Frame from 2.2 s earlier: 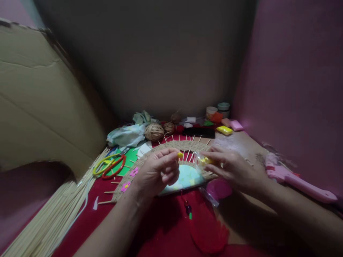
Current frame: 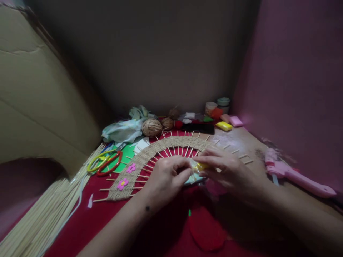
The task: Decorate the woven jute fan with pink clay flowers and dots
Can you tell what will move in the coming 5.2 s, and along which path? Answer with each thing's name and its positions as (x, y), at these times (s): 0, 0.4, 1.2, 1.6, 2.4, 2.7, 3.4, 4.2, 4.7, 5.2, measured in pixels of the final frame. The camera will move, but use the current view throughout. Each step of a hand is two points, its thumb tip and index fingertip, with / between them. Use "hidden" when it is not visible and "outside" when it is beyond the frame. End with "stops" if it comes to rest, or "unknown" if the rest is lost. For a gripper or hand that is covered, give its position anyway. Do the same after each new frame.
yellow clay in open clear wrapper: (200, 166) (213, 154) (217, 153) (221, 151) (219, 154) (217, 156) hidden hidden hidden hidden
small yellow clay bit: hidden hidden (182, 158) hidden hidden hidden hidden (133, 150) hidden hidden
left hand: (193, 169)/(194, 176) (187, 155)/(185, 156) (184, 152)/(186, 158) (185, 154)/(183, 157) (189, 160)/(186, 166) (189, 159)/(194, 158) (165, 154)/(168, 150) (115, 160)/(120, 160) unknown
right hand: (201, 168)/(192, 164) (212, 155)/(208, 155) (220, 151)/(209, 143) (219, 147)/(209, 141) (217, 145)/(211, 140) (216, 149)/(209, 143) (152, 151)/(155, 163) (134, 152)/(136, 147) (143, 145)/(141, 145) (143, 152)/(145, 153)

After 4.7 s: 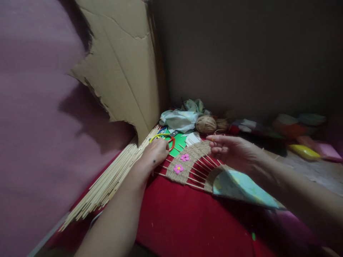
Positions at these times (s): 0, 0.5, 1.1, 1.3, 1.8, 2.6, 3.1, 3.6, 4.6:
woven jute fan: (232, 161) (232, 161) (232, 161) (230, 159) (231, 160) (235, 157) (236, 159) (240, 161) (242, 161)
right hand: (212, 140)/(210, 138) (210, 146)/(210, 148) (198, 188)/(201, 193) (194, 191)/(200, 198) (193, 185)/(200, 193) (202, 175)/(208, 181) (202, 154)/(203, 154) (195, 141)/(195, 143) (193, 141)/(189, 143)

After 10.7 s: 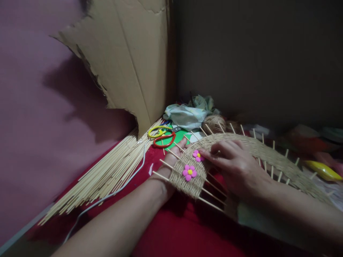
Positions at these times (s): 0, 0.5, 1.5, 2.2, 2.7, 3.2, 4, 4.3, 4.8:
woven jute fan: (252, 168) (252, 168) (252, 174) (252, 173) (252, 173) (252, 173) (253, 172) (250, 171) (248, 174)
left hand: (189, 137)/(204, 142) (190, 137)/(208, 143) (184, 142)/(194, 143) (176, 131)/(194, 140) (176, 130)/(195, 139) (176, 130)/(194, 138) (177, 130)/(193, 137) (177, 131)/(195, 138) (184, 142)/(185, 142)
right hand: (215, 160)/(197, 155) (217, 168)/(199, 157) (208, 168)/(194, 157) (211, 164)/(197, 153) (215, 162)/(199, 149) (217, 169)/(201, 155) (215, 180)/(199, 165) (233, 176)/(209, 162) (318, 188)/(285, 174)

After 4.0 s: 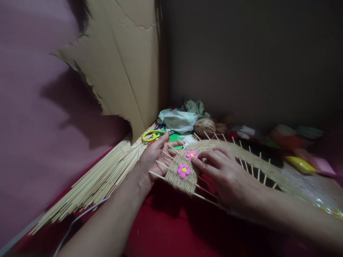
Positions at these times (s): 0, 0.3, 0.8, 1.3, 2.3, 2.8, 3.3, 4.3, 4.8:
woven jute fan: (238, 168) (235, 167) (230, 168) (231, 171) stops
magenta clay in clear wrapper: hidden (303, 251) (303, 251) (303, 251) (309, 255) (298, 256) outside (300, 237) outside
small yellow clay bit: (191, 155) (191, 155) (187, 158) (186, 161) stops
left hand: (169, 133)/(184, 139) (169, 134)/(185, 140) (176, 145)/(178, 144) (172, 142)/(171, 134) outside outside/(288, 253) outside/(306, 251) (302, 242)/(313, 232) (313, 253)/(325, 252)
right hand: (204, 178)/(189, 164) (220, 173)/(198, 161) (287, 177)/(263, 167) (324, 208)/(306, 181) (335, 254)/(314, 241) unknown

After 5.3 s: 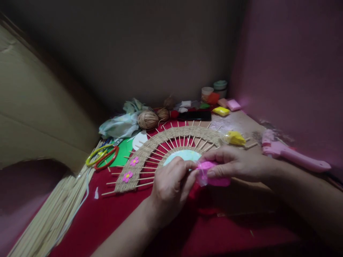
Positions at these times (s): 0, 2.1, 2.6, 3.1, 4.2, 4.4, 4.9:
magenta clay in clear wrapper: (213, 174) hidden hidden (219, 185) stops
small pink clay bit: hidden hidden (179, 160) hidden (196, 165) (196, 165) (184, 160)
left hand: (196, 172)/(198, 169) (184, 162)/(193, 166) (176, 156)/(188, 161) (165, 144)/(171, 145) (196, 170)/(196, 152) (196, 173)/(199, 165) (188, 162)/(189, 163)

